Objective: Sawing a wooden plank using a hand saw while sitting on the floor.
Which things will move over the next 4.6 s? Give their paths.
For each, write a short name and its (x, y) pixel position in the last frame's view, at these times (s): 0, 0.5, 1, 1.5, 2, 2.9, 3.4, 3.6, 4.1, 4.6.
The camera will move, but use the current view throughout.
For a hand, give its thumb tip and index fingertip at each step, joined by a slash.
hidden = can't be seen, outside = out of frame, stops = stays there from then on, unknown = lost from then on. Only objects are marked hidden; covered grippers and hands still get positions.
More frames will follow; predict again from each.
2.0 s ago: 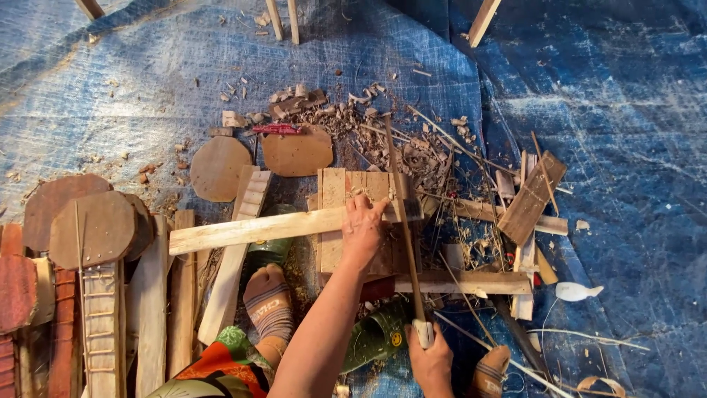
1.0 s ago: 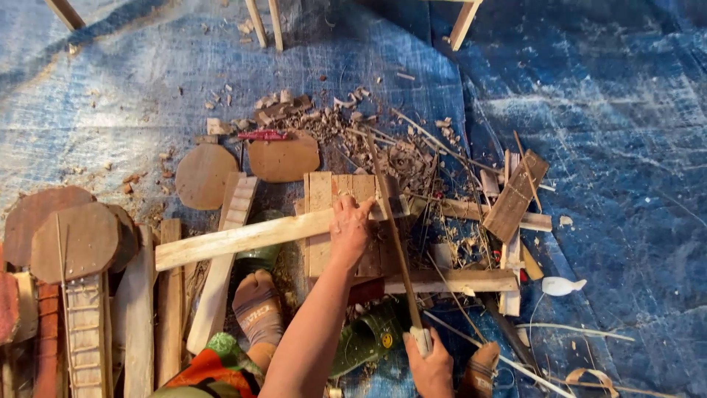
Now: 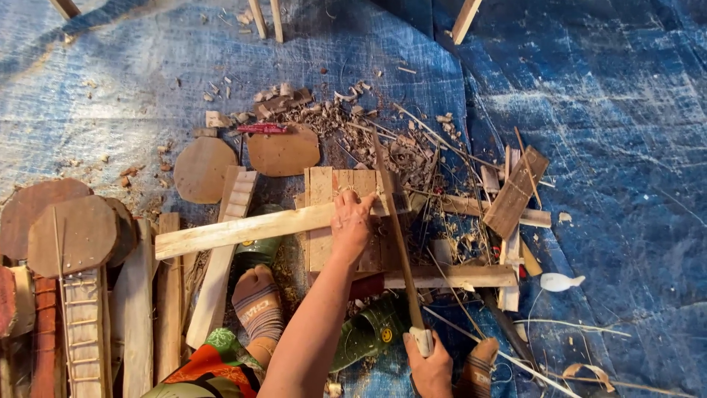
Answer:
hand saw with pale handle: (401, 245) (403, 242) (403, 247) (402, 245) (401, 239) (396, 225) (398, 222) (405, 249) (403, 242) (397, 226)
right hand: (407, 340)/(416, 336) (411, 338)/(420, 333) (411, 343)/(423, 338) (408, 337)/(418, 333) (407, 332)/(417, 330) (404, 318)/(410, 316) (403, 315)/(409, 314) (407, 341)/(418, 336) (405, 334)/(413, 329) (400, 317)/(406, 317)

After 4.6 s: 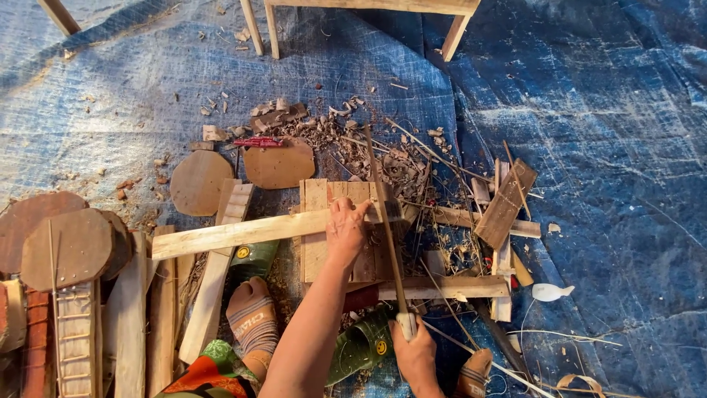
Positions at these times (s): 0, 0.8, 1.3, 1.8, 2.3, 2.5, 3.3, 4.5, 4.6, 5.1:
hand saw with pale handle: (390, 237) (393, 247) (392, 234) (390, 230) (397, 239) (397, 244) (394, 235) (391, 236) (397, 251) (394, 246)
right hand: (394, 327)/(400, 326) (400, 339)/(418, 332) (400, 322)/(411, 315) (396, 320)/(404, 316) (403, 332)/(413, 329) (403, 337)/(415, 332) (400, 320)/(405, 320) (399, 326)/(407, 325) (404, 346)/(417, 341) (401, 340)/(411, 334)

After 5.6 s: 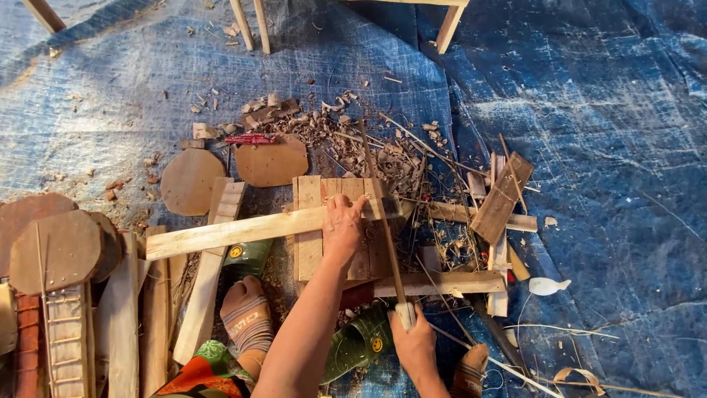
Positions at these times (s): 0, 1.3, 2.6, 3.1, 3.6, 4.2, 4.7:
hand saw with pale handle: (387, 229) (395, 267) (394, 264) (404, 273) (397, 255) (394, 257) (389, 248)
right hand: (395, 321)/(401, 315) (400, 357)/(414, 346) (399, 356)/(412, 343) (415, 372)/(426, 364) (408, 355)/(422, 346) (407, 352)/(421, 342) (403, 343)/(415, 335)

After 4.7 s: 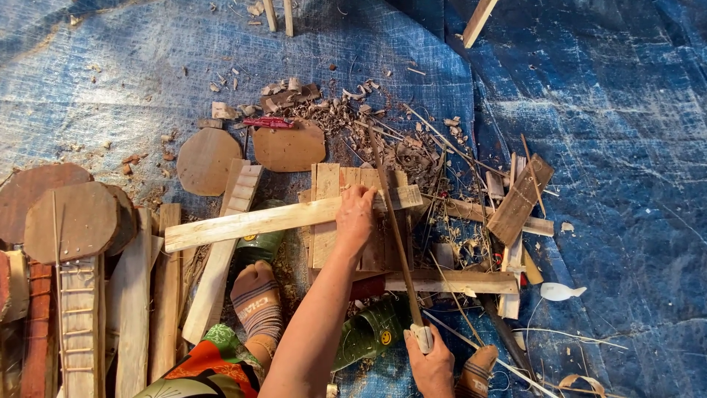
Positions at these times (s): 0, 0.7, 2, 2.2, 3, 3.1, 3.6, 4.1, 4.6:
hand saw with pale handle: (399, 241) (395, 228) (397, 236) (395, 224) (396, 246) (398, 244) (396, 243) (396, 244) (395, 230)
right hand: (407, 337)/(419, 330) (402, 322)/(415, 318) (403, 330)/(411, 328) (401, 318)/(410, 315) (401, 337)/(412, 333) (401, 338)/(419, 333) (401, 333)/(411, 330) (402, 339)/(420, 334) (399, 325)/(407, 323)

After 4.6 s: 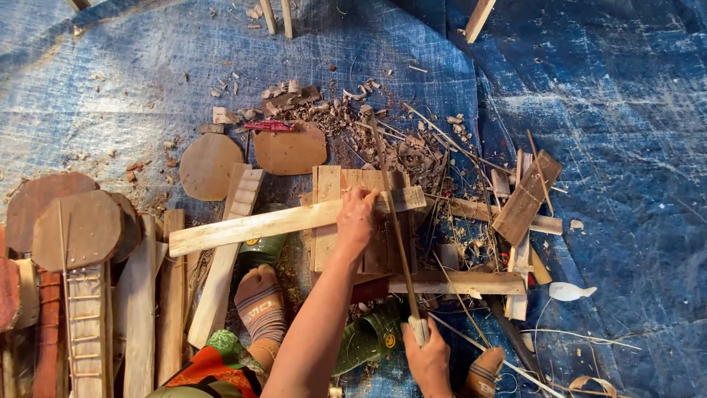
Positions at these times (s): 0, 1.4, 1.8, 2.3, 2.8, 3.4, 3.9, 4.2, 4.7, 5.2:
hand saw with pale handle: (399, 232) (394, 223) (401, 249) (396, 245) (398, 243) (396, 239) (393, 214) (403, 266) (391, 211) (397, 247)
right hand: (404, 329)/(413, 326) (401, 317)/(408, 315) (405, 347)/(418, 343) (401, 337)/(409, 335) (402, 336)/(413, 328) (400, 336)/(412, 330) (396, 305)/(403, 303) (404, 363)/(418, 347) (398, 304)/(406, 300) (402, 344)/(414, 335)

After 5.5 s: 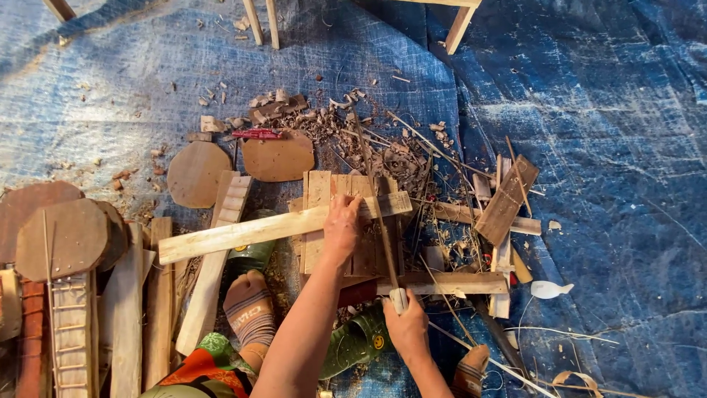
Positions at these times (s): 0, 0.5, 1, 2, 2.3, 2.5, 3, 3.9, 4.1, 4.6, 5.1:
hand saw with pale handle: (379, 214) (389, 250) (390, 256) (394, 266) (392, 248) (381, 205) (396, 275) (396, 257) (393, 255) (390, 250) (388, 247)
right hand: (388, 304)/(395, 299) (394, 345)/(404, 339) (393, 352)/(404, 339) (393, 367)/(410, 352) (396, 349)/(406, 339) (392, 299)/(407, 291) (400, 376)/(411, 362) (404, 358)/(414, 353) (403, 353)/(412, 348) (402, 348)/(414, 339) (402, 345)/(413, 337)

